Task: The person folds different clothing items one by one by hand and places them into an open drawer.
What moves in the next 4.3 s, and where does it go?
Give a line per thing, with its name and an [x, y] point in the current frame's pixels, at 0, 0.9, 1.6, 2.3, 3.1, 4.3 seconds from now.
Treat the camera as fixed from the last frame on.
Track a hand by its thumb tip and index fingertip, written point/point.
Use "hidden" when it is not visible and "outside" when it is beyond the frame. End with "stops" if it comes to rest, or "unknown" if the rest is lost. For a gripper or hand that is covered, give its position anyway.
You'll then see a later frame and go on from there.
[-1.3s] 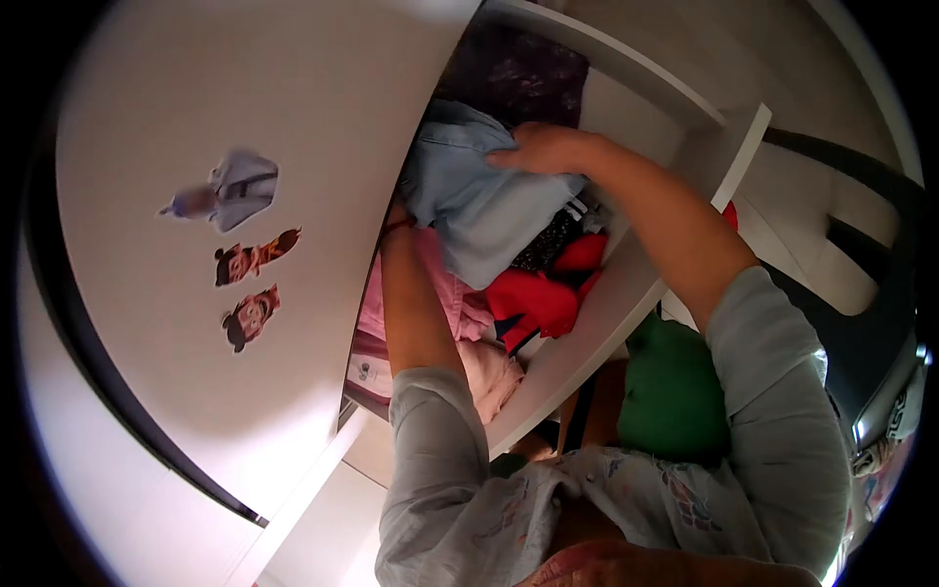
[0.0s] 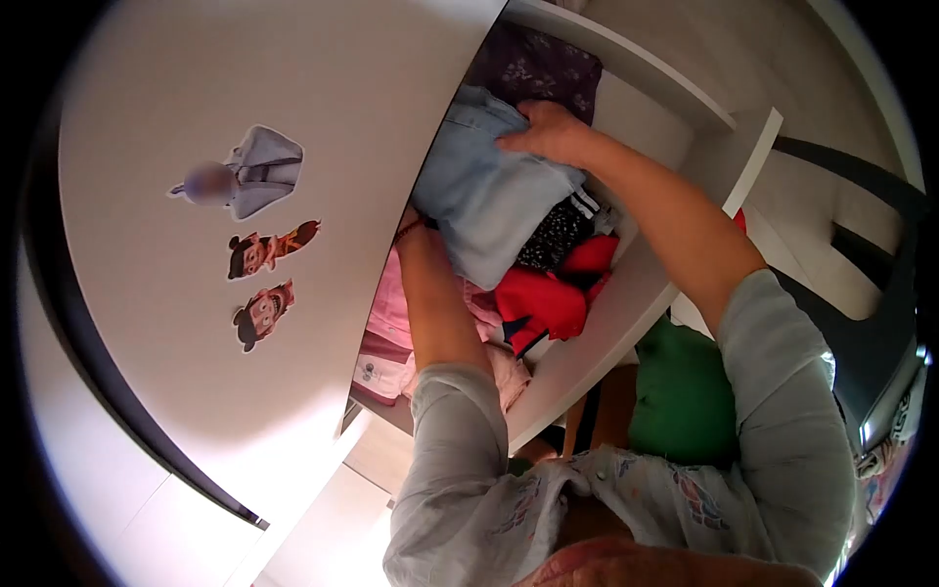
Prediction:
folded light blue denim garment: [484, 188] [485, 192] [483, 192] [492, 201] [445, 211] outside
left hand: [388, 178]/[369, 176] [381, 188]/[397, 162] [389, 177]/[400, 158] [459, 177]/[431, 157] [524, 233]/[493, 200] [488, 581]/[479, 576]
right hand: [502, 144]/[512, 112] [506, 141]/[487, 95] [497, 150]/[492, 108] [489, 177]/[454, 150] [502, 190]/[478, 167] [427, 560]/[422, 548]

